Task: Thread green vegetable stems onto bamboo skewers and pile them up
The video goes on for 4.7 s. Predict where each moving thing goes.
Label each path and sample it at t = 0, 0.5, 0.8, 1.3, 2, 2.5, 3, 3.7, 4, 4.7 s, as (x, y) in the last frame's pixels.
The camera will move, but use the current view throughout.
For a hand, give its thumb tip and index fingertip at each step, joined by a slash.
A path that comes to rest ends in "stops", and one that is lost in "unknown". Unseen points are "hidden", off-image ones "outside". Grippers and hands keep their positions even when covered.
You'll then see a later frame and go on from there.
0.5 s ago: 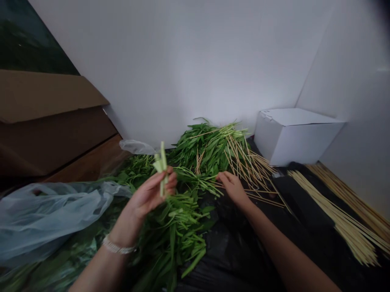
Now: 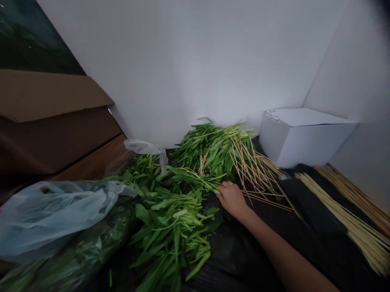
long leafy green stem: (190, 174) (189, 161) (190, 165) (217, 179) (216, 178) (206, 174) (208, 175) (209, 179) (207, 179) (203, 176)
right hand: (219, 193)/(219, 194) (225, 174)/(224, 172) (225, 173)/(224, 171) (223, 175)/(220, 172) (221, 176)/(218, 173) (222, 175)/(219, 174) (225, 173)/(221, 175) (224, 173)/(221, 178) (223, 174)/(220, 178) (218, 178)/(219, 178)

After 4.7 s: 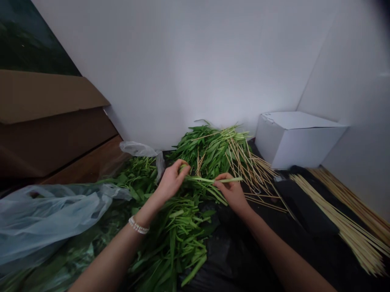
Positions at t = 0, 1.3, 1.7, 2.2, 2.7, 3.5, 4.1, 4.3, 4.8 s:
long leafy green stem: (200, 179) (201, 182) (203, 185) (203, 189) (149, 163) hidden hidden hidden hidden
leafy green stem: hidden hidden hidden hidden hidden (205, 168) (198, 183) (198, 183) (197, 176)
left hand: (189, 169)/(190, 168) (199, 175)/(201, 174) (203, 187)/(206, 185) (204, 190)/(205, 194) (163, 158)/(166, 158) (184, 170)/(186, 168) (191, 180)/(196, 178) (190, 181)/(196, 178) (174, 165)/(177, 167)
right hand: (214, 181)/(216, 181) (215, 182)/(215, 180) (214, 184)/(217, 172) (213, 189)/(210, 193) (219, 188)/(221, 189) (222, 182)/(219, 181) (216, 186)/(211, 181) (215, 186)/(211, 182) (218, 182)/(215, 187)

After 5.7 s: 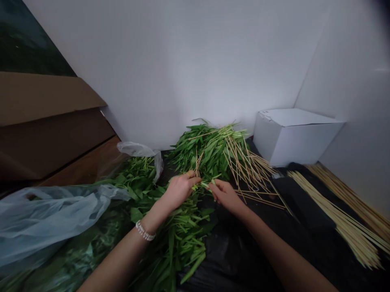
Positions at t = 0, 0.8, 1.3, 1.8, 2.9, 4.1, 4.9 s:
leafy green stem: (201, 184) (200, 180) (163, 170) hidden hidden hidden hidden
leafy green stem: hidden hidden hidden (201, 185) (199, 180) (160, 173) hidden
left hand: (197, 184)/(202, 180) (194, 175)/(194, 175) (168, 159)/(166, 160) unknown
right hand: (209, 183)/(208, 191) (213, 181)/(209, 178) (219, 181)/(216, 181) (216, 193)/(217, 193) (207, 187)/(208, 192) (225, 172)/(227, 176) (215, 197)/(218, 194)

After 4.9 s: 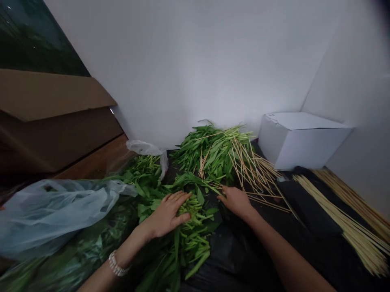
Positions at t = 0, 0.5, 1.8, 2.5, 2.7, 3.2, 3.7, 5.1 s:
leafy green stem: (201, 182) (199, 169) (207, 181) (208, 179) (207, 181) (208, 182) (207, 180) (209, 179)
left hand: (190, 216)/(192, 196) (190, 188)/(191, 186) (191, 169)/(194, 163) (194, 181)/(196, 179) (197, 182)/(198, 180) (196, 184)/(197, 184) (183, 170)/(184, 170) (199, 179)/(199, 182)
right hand: (220, 196)/(223, 194) (216, 187)/(219, 191) (224, 175)/(224, 179) (223, 177)/(220, 178) (222, 178)/(219, 179) (221, 178)/(219, 182) (222, 177)/(222, 180) (220, 177)/(217, 177)

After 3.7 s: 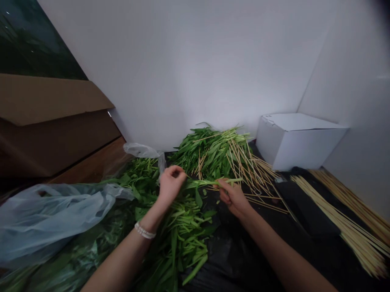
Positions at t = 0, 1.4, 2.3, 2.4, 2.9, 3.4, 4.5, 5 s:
leafy green stem: (204, 182) (206, 182) (207, 181) (209, 181) (206, 182) (153, 170) hidden hidden
handful of short stem ends: hidden hidden hidden hidden hidden (233, 185) (235, 187) (233, 195)
left hand: (180, 173)/(181, 173) (196, 182)/(197, 184) (204, 178)/(205, 179) (207, 183)/(209, 181) (202, 185)/(202, 186) (157, 149)/(162, 150) (205, 187)/(206, 188) unknown
right hand: (219, 179)/(219, 183) (217, 179)/(215, 180) (221, 177)/(217, 180) (219, 178)/(216, 181) (219, 178)/(214, 179) (234, 170)/(227, 179) (234, 171)/(233, 179) (224, 179)/(223, 180)

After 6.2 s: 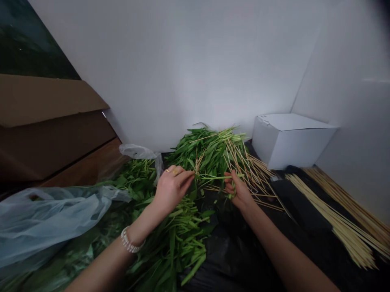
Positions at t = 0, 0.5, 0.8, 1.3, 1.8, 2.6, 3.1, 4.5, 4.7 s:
handful of short stem ends: (233, 187) (230, 188) (230, 187) (230, 188) (231, 179) (233, 179) (230, 180) (218, 202) (221, 187)
left hand: (193, 177)/(195, 174) (207, 182)/(207, 181) (207, 186)/(208, 189) (206, 189)/(208, 191) (198, 185)/(201, 184) (194, 163)/(192, 159) (206, 183)/(208, 183) (186, 212)/(189, 194) (186, 200)/(193, 192)
right hand: (232, 169)/(227, 174) (227, 171)/(220, 176) (225, 173)/(220, 175) (223, 173)/(219, 175) (219, 177)/(217, 176) (220, 177)/(217, 174) (218, 179)/(215, 175) (220, 214)/(221, 209) (215, 192)/(221, 193)

